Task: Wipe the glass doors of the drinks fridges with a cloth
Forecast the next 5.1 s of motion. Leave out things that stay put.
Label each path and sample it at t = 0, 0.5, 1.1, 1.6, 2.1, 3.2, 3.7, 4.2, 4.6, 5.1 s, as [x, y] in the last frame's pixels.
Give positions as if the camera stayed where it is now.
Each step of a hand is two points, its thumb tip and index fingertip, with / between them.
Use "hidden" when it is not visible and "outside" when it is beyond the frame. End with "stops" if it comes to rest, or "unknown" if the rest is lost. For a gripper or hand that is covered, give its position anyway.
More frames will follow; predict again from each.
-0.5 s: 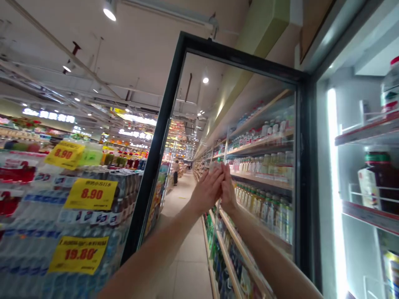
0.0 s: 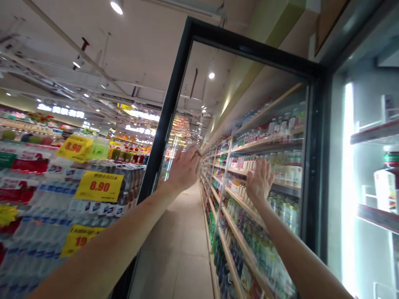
small pale wiping cloth: [190, 155] [195, 161] [220, 184] [225, 190] [199, 167] [213, 195] [223, 189] [223, 175] [213, 164] [222, 173]
left hand: [201, 164]/[202, 158] [206, 176]/[211, 164] [223, 193]/[229, 185] [226, 197]/[234, 191] [207, 181]/[213, 172] [215, 204]/[224, 195] [224, 204]/[233, 196] [228, 194]/[235, 184] [222, 180]/[227, 170] [228, 185]/[233, 175]
right hand: [249, 172]/[257, 159] [249, 173]/[256, 160] [244, 177]/[248, 162] stops

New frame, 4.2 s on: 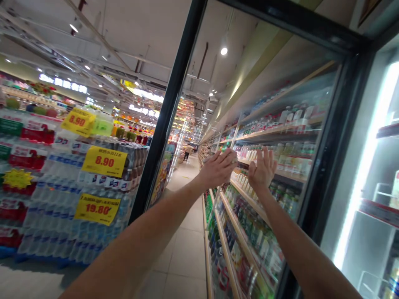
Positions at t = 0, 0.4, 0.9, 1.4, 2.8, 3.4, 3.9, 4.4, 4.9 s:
small pale wiping cloth: [227, 159] [218, 147] [226, 157] [226, 166] [194, 135] [237, 143] [233, 134] [221, 133] [210, 147]
left hand: [230, 178]/[239, 169] [226, 164]/[232, 154] [231, 170]/[238, 160] [226, 169]/[233, 160] [202, 145]/[207, 134] [239, 148]/[244, 139] [239, 144]/[244, 134] [232, 144]/[236, 133] [220, 154]/[223, 143]

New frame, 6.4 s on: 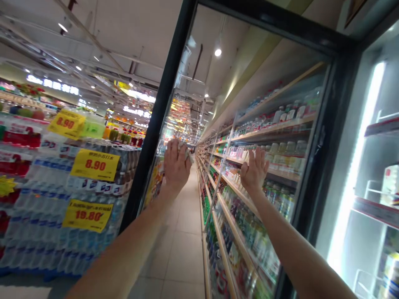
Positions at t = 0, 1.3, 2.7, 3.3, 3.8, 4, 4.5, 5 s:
small pale wiping cloth: [181, 154] [192, 161] [196, 173] [190, 168] [209, 178] [182, 166] [190, 168] [218, 180]
left hand: [190, 159]/[190, 147] [202, 167]/[204, 156] [202, 177]/[206, 165] [199, 176]/[202, 164] [215, 185]/[219, 175] [191, 170]/[192, 158] [198, 176]/[202, 164] [224, 189]/[228, 180]
right hand: [245, 163]/[250, 149] [247, 164]/[250, 150] [232, 183]/[237, 168] stops

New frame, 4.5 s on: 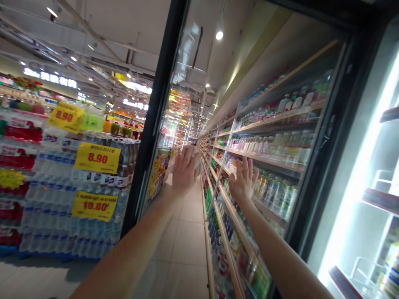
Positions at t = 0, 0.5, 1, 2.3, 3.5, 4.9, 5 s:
small pale wiping cloth: [190, 159] [219, 171] [184, 162] [211, 157] [222, 152] [204, 125] [182, 113]
left hand: [198, 167]/[201, 155] [224, 179]/[229, 170] [193, 168]/[194, 157] [218, 163]/[222, 153] [226, 159]/[231, 149] [210, 132]/[214, 122] [195, 120]/[196, 108]

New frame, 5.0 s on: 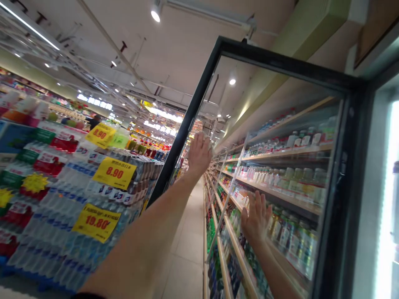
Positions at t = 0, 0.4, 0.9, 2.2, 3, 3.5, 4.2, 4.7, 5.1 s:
small pale wiping cloth: [203, 145] [212, 154] [253, 161] [227, 165] [231, 189] [218, 196] [211, 207] [203, 203] [183, 200]
left hand: [213, 151]/[214, 141] [218, 159]/[220, 149] [259, 166]/[260, 158] [233, 172]/[236, 162] [234, 196]/[240, 186] [222, 202]/[228, 191] [217, 216]/[224, 205] [209, 212]/[212, 199] [188, 209]/[191, 195]
right hand: [245, 206]/[250, 192] [255, 194]/[264, 180] [267, 183]/[275, 171] [268, 184]/[276, 172] [269, 184]/[276, 172] [268, 184]/[275, 172] [269, 184]/[275, 173] [224, 199]/[229, 183] [225, 199]/[230, 183]

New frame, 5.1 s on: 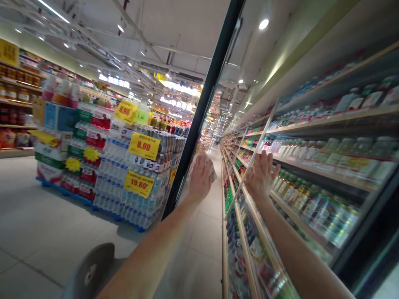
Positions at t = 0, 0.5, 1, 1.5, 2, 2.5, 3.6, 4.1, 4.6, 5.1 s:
small pale wiping cloth: [206, 169] [206, 176] [211, 179] [209, 178] [219, 188] [230, 180] [234, 178] [228, 172] [220, 154] [211, 160]
left hand: [211, 177]/[214, 164] [213, 182]/[217, 170] [214, 187]/[221, 176] [214, 185]/[220, 173] [218, 196]/[228, 189] [229, 187]/[239, 176] [234, 185]/[243, 174] [231, 180]/[238, 168] [225, 164]/[228, 150] [215, 167]/[219, 153]
right hand: [250, 169]/[256, 154] [250, 170]/[255, 155] [250, 170]/[255, 155] [251, 170]/[255, 155] [252, 171]/[256, 155] [253, 171]/[259, 156] [263, 174]/[267, 158] [264, 173]/[267, 158] stops

